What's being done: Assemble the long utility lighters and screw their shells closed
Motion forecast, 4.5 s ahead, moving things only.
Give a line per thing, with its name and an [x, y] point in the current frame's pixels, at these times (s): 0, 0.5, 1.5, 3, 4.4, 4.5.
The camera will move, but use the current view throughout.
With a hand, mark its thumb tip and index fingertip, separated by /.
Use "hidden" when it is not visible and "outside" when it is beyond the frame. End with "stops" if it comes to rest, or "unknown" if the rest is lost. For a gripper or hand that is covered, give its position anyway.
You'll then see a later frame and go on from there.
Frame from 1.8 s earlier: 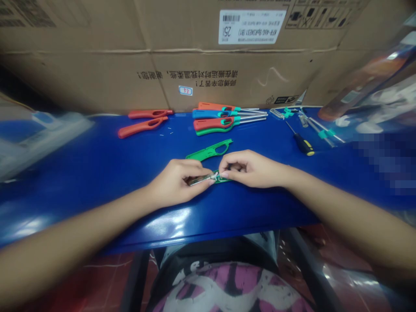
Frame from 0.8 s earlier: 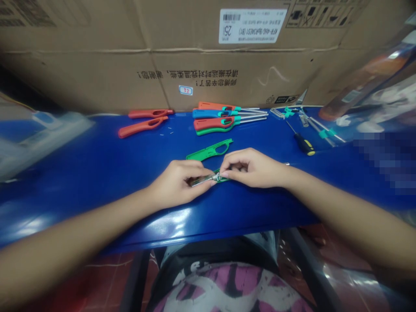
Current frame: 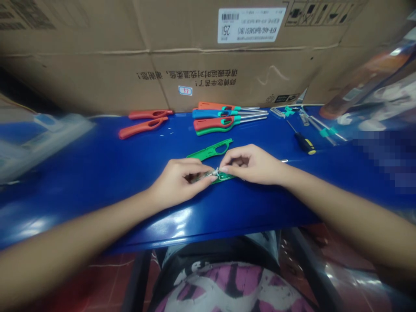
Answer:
left hand: [215, 180]/[218, 175] [216, 179]/[217, 175] [215, 177]/[215, 174] [214, 179]/[215, 174] [208, 176]/[206, 176] [208, 176]/[206, 175]
right hand: [220, 171]/[222, 174] [219, 170]/[221, 173] [219, 170]/[219, 172] [217, 170]/[219, 173] [225, 179]/[209, 169] [226, 185]/[207, 174]

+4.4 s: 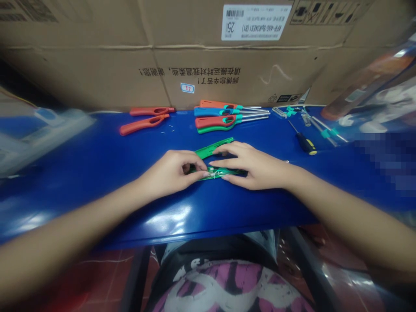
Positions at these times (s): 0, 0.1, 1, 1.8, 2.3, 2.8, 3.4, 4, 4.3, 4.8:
green lighter shell cover: [211, 149] [211, 149] [211, 149] [211, 149] [211, 149] [211, 149] [211, 149] [217, 152] [218, 151] [217, 163]
left hand: [208, 174]/[207, 174] [209, 174]/[206, 173] [206, 176]/[205, 174] [209, 178]/[210, 176] [208, 178]/[208, 177] [204, 171]/[208, 171] [210, 185]/[224, 176] [206, 163]/[213, 155] [207, 163]/[213, 148] [207, 173]/[210, 162]
right hand: [226, 178]/[210, 167] [226, 183]/[208, 172] [226, 178]/[218, 173] [224, 179]/[219, 173] [229, 188]/[212, 174] [238, 172]/[235, 171] [237, 174]/[233, 176] [237, 156]/[233, 156] [233, 145]/[235, 145] [230, 172]/[222, 160]

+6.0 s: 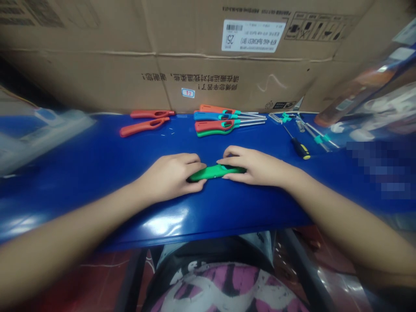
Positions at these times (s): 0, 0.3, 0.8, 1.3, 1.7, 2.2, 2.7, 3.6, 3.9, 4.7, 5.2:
green lighter body with metal nozzle: [218, 175] [218, 173] [219, 168] [219, 168] [218, 171] [219, 168] [217, 163] [221, 160] [221, 160] [218, 168] [219, 165]
green lighter shell cover: [214, 171] [214, 170] [216, 166] [214, 167] [212, 170] [215, 167] [212, 163] [214, 160] [215, 160] [212, 168] [214, 164]
left hand: [203, 180]/[205, 172] [205, 178]/[206, 171] [206, 174]/[204, 170] [209, 165]/[211, 169] [214, 177]/[218, 176] [209, 178]/[213, 171] [205, 172]/[209, 166] [206, 170]/[210, 161] [205, 169]/[211, 161] [206, 178]/[209, 175] [206, 174]/[211, 164]
right hand: [226, 178]/[217, 165] [227, 175]/[218, 168] [230, 173]/[228, 168] [229, 167]/[225, 163] [226, 173]/[221, 170] [232, 172]/[227, 165] [231, 166]/[224, 156] [240, 159]/[238, 154] [238, 162]/[235, 157] [232, 166]/[232, 163] [234, 166]/[228, 159]

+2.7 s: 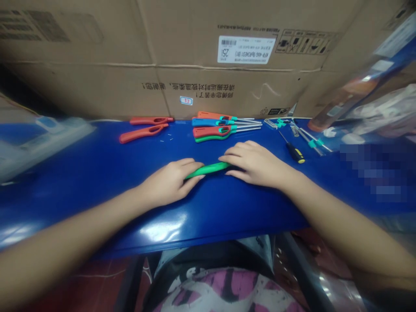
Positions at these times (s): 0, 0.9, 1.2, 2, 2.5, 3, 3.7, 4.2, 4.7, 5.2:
green lighter body with metal nozzle: [214, 168] [219, 164] [219, 165] [216, 173] [217, 169] [216, 171] [217, 173] [220, 173] stops
left hand: [203, 177]/[207, 171] [203, 175]/[208, 166] [203, 175]/[208, 166] [204, 183]/[207, 180] [204, 179]/[209, 169] [206, 179]/[211, 169] [207, 180]/[204, 171] [207, 181]/[211, 167] [205, 182]/[208, 170] [204, 183]/[208, 172]
right hand: [228, 171]/[222, 161] [236, 163]/[235, 159] [235, 167]/[232, 162] [229, 171]/[229, 168] [231, 170]/[225, 164] [230, 171]/[219, 164] [225, 182]/[226, 170] [228, 181]/[230, 170] [235, 165]/[238, 160] unknown

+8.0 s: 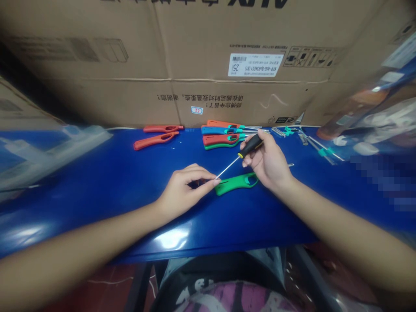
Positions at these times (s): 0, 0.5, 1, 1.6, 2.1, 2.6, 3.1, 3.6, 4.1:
black and yellow screwdriver: [247, 149] [250, 151] [251, 149] [251, 150] [248, 153] [244, 158] [243, 157] [239, 158] [236, 162]
left hand: [219, 182]/[220, 183] [219, 184]/[220, 184] [218, 183]/[218, 182] [222, 198]/[227, 178] [223, 197]/[228, 181] [223, 197]/[227, 182] [223, 197]/[228, 182] stops
right hand: [258, 125]/[248, 140] [260, 134]/[261, 114] [240, 159]/[261, 117] [238, 162]/[249, 124] [236, 166]/[243, 128] [232, 171]/[238, 135] [230, 170]/[235, 132] [239, 164]/[231, 131] [239, 165]/[232, 133]

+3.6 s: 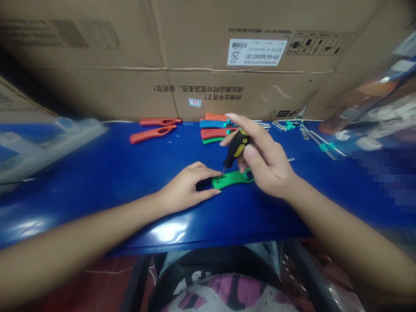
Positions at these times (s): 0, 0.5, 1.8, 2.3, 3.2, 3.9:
right hand: [236, 157]/[227, 122] [236, 159]/[229, 124] [238, 159]/[232, 125] [242, 150]/[229, 121] [227, 166]/[224, 138] [242, 150]/[225, 126]

